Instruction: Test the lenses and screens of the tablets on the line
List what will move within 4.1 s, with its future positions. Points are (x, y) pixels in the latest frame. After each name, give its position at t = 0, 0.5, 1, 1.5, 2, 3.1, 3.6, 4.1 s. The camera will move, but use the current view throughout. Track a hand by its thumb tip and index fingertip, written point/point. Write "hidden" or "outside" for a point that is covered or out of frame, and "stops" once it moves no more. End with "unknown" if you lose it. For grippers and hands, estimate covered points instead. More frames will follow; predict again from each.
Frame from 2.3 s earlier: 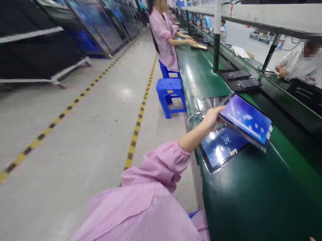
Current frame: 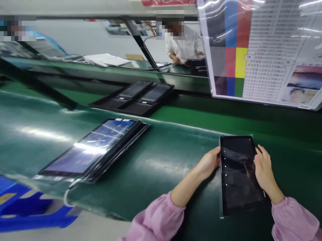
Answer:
black tablet with yellow sticker: (241, 175) (244, 165) (247, 168) (246, 168) (251, 160) (249, 160) (251, 165) (250, 168)
left hand: (225, 148)/(228, 152) (225, 149)/(230, 144) (230, 168)/(235, 147) (227, 168)/(235, 147) (235, 176)/(239, 148) (236, 182)/(235, 144) (237, 188)/(234, 143) (236, 199)/(234, 143)
right hand: (257, 155)/(254, 148) (272, 146)/(259, 141) (273, 145)/(259, 144) (265, 149)/(261, 146) (273, 147)/(268, 146) (261, 159)/(262, 143) (262, 162)/(263, 145) unknown

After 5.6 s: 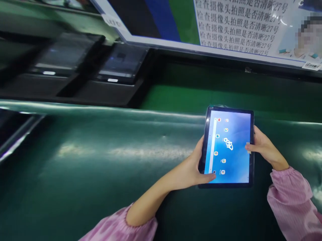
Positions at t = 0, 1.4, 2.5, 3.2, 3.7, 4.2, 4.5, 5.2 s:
black tablet with yellow sticker: (228, 147) (227, 148) (228, 146) (229, 147) (229, 146) (228, 146) (229, 146) (224, 166)
left hand: (217, 175)/(207, 131) (216, 173)/(206, 130) (217, 174)/(209, 131) (216, 172)/(211, 131) (216, 170)/(211, 132) (215, 168)/(211, 131) (215, 169)/(213, 131) (201, 147)/(204, 139)
right hand: (243, 146)/(241, 124) (243, 147)/(242, 124) (246, 142)/(242, 123) (246, 141)/(243, 126) (246, 142)/(243, 125) (246, 143)/(243, 125) (247, 143)/(243, 125) (242, 150)/(235, 142)

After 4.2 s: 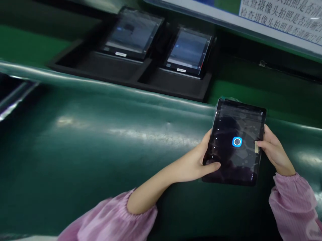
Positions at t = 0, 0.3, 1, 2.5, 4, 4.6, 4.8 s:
black tablet with yellow sticker: (235, 142) (237, 142) (229, 162) (227, 173) stops
left hand: (220, 163)/(220, 124) (220, 164)/(221, 124) (209, 139)/(211, 131) (200, 128)/(209, 129) (202, 130)/(209, 129) stops
right hand: (254, 141)/(252, 122) (256, 142)/(253, 123) (249, 148)/(242, 139) (252, 140)/(247, 127) stops

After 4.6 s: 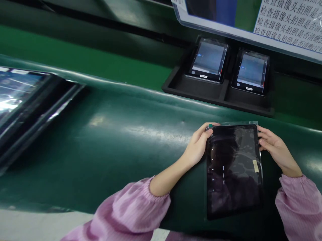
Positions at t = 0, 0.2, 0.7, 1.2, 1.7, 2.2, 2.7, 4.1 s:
black tablet with yellow sticker: (234, 169) (234, 170) (234, 169) (234, 169) (235, 169) (232, 165) (261, 145) hidden
left hand: (214, 128)/(218, 128) (214, 129)/(218, 128) (214, 129)/(219, 128) (214, 129)/(219, 128) (214, 129)/(219, 127) (212, 130)/(213, 117) (236, 164)/(221, 99) unknown
right hand: (257, 139)/(253, 126) (258, 139)/(253, 126) (258, 139)/(253, 127) (257, 139)/(253, 127) (258, 138)/(254, 127) (263, 142)/(252, 133) outside/(293, 122) unknown

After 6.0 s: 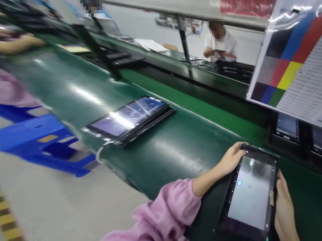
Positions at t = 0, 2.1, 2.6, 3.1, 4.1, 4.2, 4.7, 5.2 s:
black tablet with yellow sticker: (251, 194) hidden (248, 186) (254, 188) (254, 189) (254, 188) (253, 189) (249, 190)
small white card: hidden hidden hidden outside (292, 198) (293, 198) (293, 202) outside

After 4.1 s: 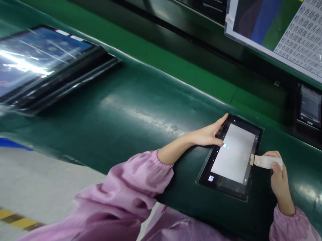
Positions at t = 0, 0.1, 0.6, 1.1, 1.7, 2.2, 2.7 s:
black tablet with yellow sticker: (232, 156) (232, 156) (231, 156) (227, 157) (228, 114) (216, 84) (225, 83)
small white card: (267, 162) (268, 162) (268, 165) outside outside hidden hidden
black foam tray with two tablets: (307, 120) (307, 120) (307, 120) (307, 120) (307, 120) (314, 124) outside
left hand: (225, 146)/(227, 112) (224, 146)/(227, 112) (224, 144)/(227, 113) (226, 126)/(226, 113) (213, 86)/(215, 89) (201, 67)/(203, 71) (211, 72)/(211, 77)
right hand: (273, 160)/(264, 159) (273, 160)/(264, 160) (278, 163)/(267, 159) outside (310, 156)/(319, 154) unknown

